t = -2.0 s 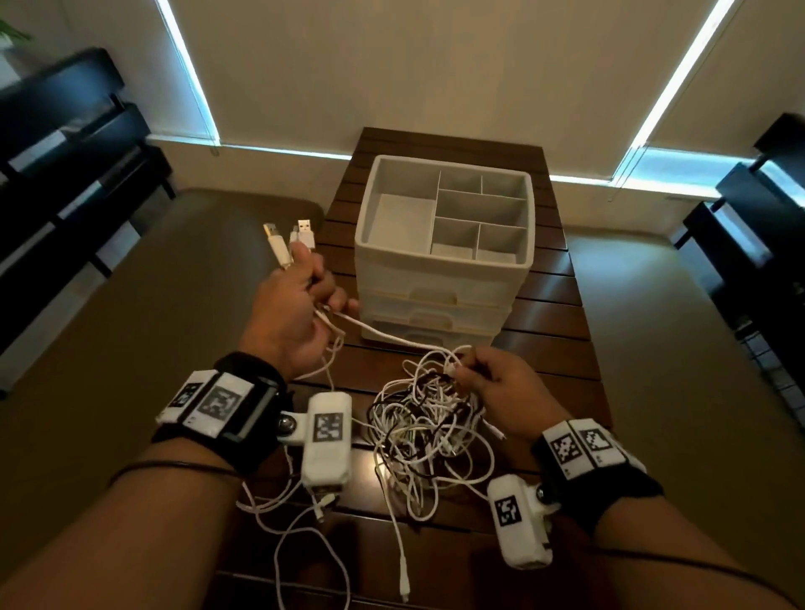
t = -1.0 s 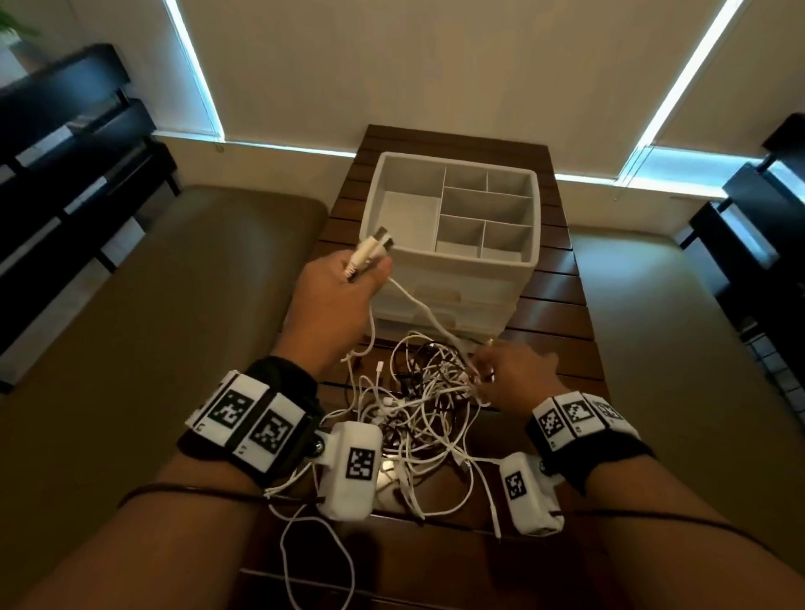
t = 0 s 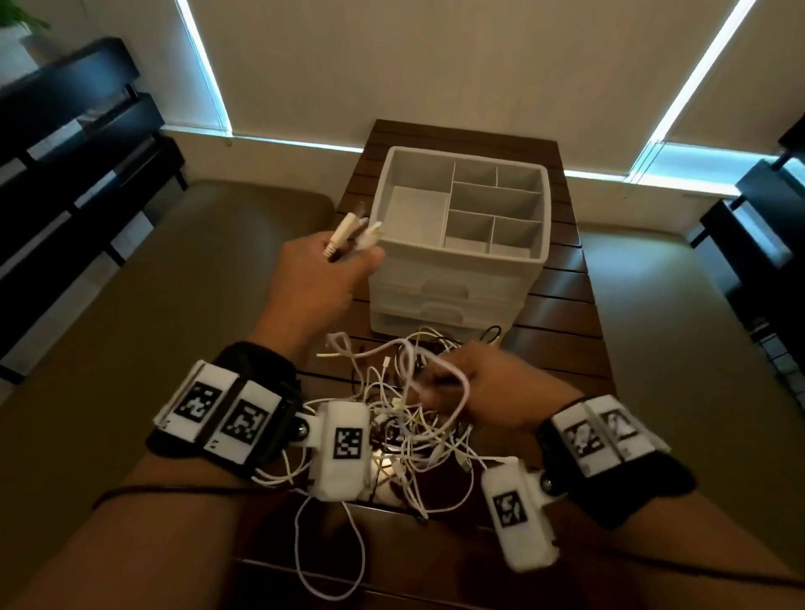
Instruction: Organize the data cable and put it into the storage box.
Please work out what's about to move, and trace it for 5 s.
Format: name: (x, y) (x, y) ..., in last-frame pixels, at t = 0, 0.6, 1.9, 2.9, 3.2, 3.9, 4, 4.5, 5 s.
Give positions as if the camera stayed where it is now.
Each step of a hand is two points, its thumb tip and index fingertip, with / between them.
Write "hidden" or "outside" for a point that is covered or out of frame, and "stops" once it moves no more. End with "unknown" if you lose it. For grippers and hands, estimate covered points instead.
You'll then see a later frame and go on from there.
bunch of white USB cables: (340, 314) (321, 413) (348, 415) (414, 321) (378, 325) (404, 343) (405, 342) (351, 333) (321, 370)
tangle of white and black cables: (421, 409) (414, 408) (428, 407) (442, 403) (432, 419) (430, 406) (431, 407) (447, 395) (448, 400)
left hand: (381, 247)/(377, 256) (359, 363)/(339, 383) (402, 361)/(392, 384) (442, 307)/(452, 309) (390, 273)/(400, 294) (433, 322)/(430, 326) (425, 325)/(420, 346) (363, 262)/(367, 269) (338, 260)/(330, 283)
right hand: (413, 389)/(414, 406) (422, 426)/(417, 424) (472, 413)/(476, 419) (433, 309)/(442, 299) (443, 365)/(445, 374) (431, 341)/(434, 343) (427, 348)/(421, 340) (447, 321)/(446, 331) (454, 426)/(458, 434)

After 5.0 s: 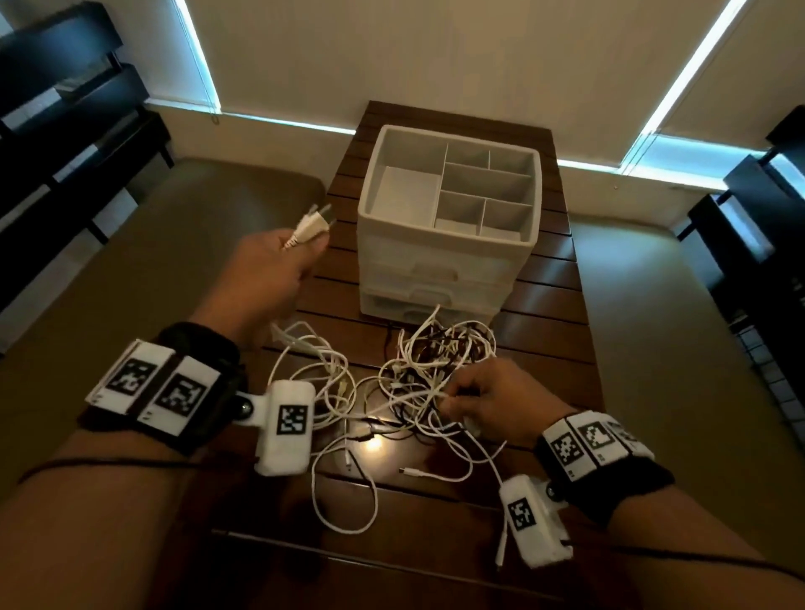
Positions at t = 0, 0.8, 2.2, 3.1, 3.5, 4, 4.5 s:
bunch of white USB cables: (308, 346) (354, 440) (321, 335) (348, 325) (292, 325) (380, 324) (314, 326)
tangle of white and black cables: (434, 377) (442, 387) (441, 360) (422, 378) (424, 361) (412, 381) (435, 371)
left hand: (327, 235)/(319, 258) (407, 365)/(383, 380) (325, 233)/(330, 272) (368, 257)/(365, 287) (291, 236)/(282, 266) (406, 289)/(398, 308) (314, 249)/(314, 271)
right hand: (439, 404)/(444, 412) (515, 521)/(503, 513) (422, 396)/(422, 396) (422, 347)/(431, 346) (446, 287)/(451, 305) (413, 339)/(416, 343) (421, 325)/(431, 323)

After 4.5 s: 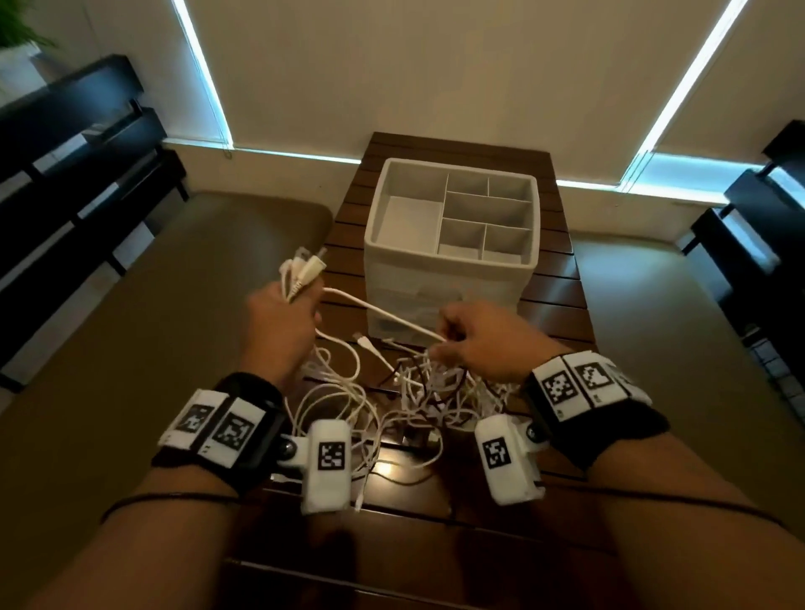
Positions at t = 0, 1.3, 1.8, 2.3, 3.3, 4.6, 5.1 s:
bunch of white USB cables: (324, 352) (345, 348) (399, 346) (336, 344) (373, 341) (317, 307) (271, 250)
tangle of white and black cables: (443, 394) (442, 390) (437, 407) (442, 404) (425, 417) (420, 429) (423, 429)
left hand: (324, 279)/(324, 299) (355, 274)/(347, 292) (423, 308)/(412, 328) (354, 284)/(338, 305) (396, 328)/(397, 329) (297, 164)/(312, 215) (173, 21)/(192, 138)
right hand: (427, 348)/(437, 346) (451, 332)/(452, 347) (442, 362)/(442, 371) (462, 326)/(474, 345) (449, 307)/(445, 290) (380, 374)/(396, 355) (396, 353)/(394, 364)

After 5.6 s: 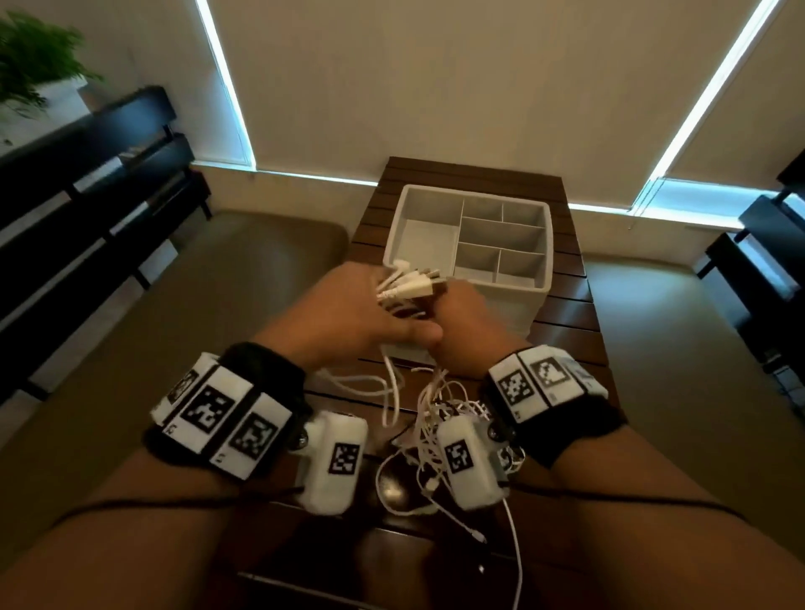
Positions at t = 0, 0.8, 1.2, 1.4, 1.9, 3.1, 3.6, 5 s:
bunch of white USB cables: (392, 327) (270, 166) (317, 169) (373, 204) (377, 175) (331, 534) (339, 524) (364, 486)
tangle of white and black cables: (450, 434) (452, 427) (453, 430) (453, 430) (453, 430) (428, 445) (431, 412) (443, 424)
left hand: (440, 342)/(419, 311) (270, 66)/(253, 115) (301, 187)/(275, 201) (357, 234)/(337, 240) (342, 217)/(324, 220) (316, 488)/(303, 473) (323, 447)/(314, 454) (373, 365)/(363, 393)
right hand: (399, 315)/(382, 293) (421, 345)/(423, 360) (483, 190)/(472, 209) (443, 223)/(442, 237) outside/(549, 37) (424, 497)/(412, 503) (423, 436)/(416, 429) (439, 393)/(444, 400)

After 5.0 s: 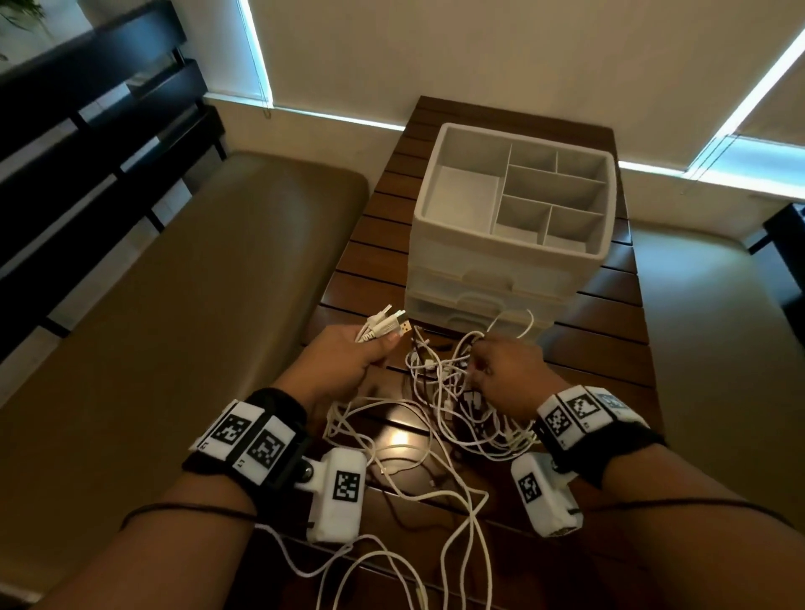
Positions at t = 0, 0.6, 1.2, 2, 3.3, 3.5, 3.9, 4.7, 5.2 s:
bunch of white USB cables: (384, 459) (422, 439) (424, 424) (453, 319) (416, 370) (384, 381) (424, 361) (413, 337) (413, 346)
tangle of white and black cables: (468, 396) (495, 396) (497, 402) (482, 418) (465, 411) (471, 395) (481, 403) (472, 395) (485, 387)
left hand: (398, 330)/(386, 360) (462, 335)/(453, 339) (448, 333)/(452, 328) (488, 298)/(484, 309) (467, 322)/(463, 345) (422, 285)/(415, 309) (485, 318)/(480, 325) (475, 242)/(483, 244) (497, 248)/(480, 256)
right hand: (467, 364)/(471, 371) (491, 331)/(492, 348) (508, 343)/(508, 353) (468, 329)/(480, 332) (472, 363)/(474, 364) (490, 353)/(494, 361) (478, 331)/(473, 323) (487, 324)/(490, 335) (497, 315)/(503, 314)

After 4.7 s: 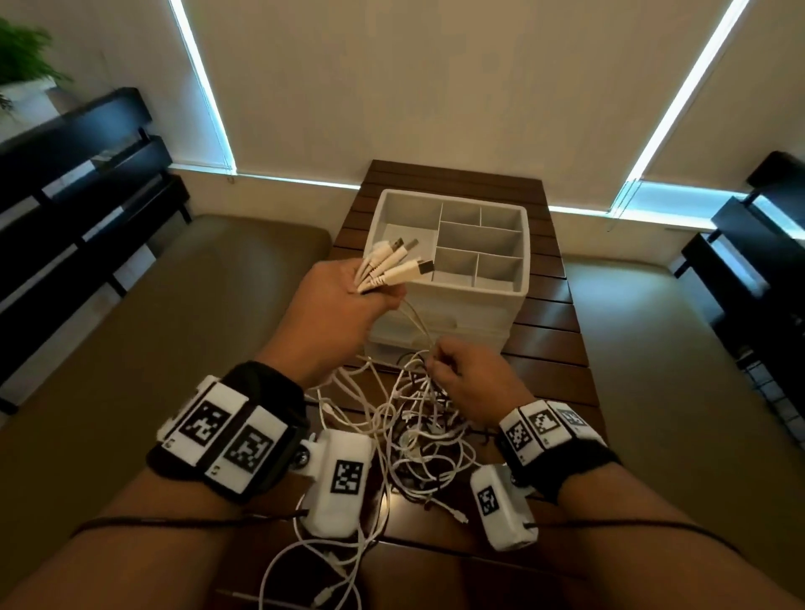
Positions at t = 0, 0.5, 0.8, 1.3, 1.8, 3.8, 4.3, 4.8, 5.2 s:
bunch of white USB cables: (358, 377) (358, 385) (383, 383) (345, 372) (349, 382) (232, 419) (282, 452) (318, 449) (329, 430)
tangle of white and black cables: (424, 428) (433, 418) (429, 423) (451, 403) (451, 431) (436, 431) (422, 432) (442, 425) (439, 430)
left hand: (400, 292)/(404, 293) (419, 295)/(407, 303) (430, 319)/(424, 334) (374, 261)/(375, 271) (370, 273)/(380, 263) (52, 188)/(34, 207) (287, 332)/(270, 354) (331, 363)/(333, 371) (338, 337)/(330, 352)
right hand: (428, 360)/(431, 369) (434, 351)/(438, 350) (436, 343)/(441, 344) (475, 304)/(475, 313) (437, 353)/(434, 364) unknown

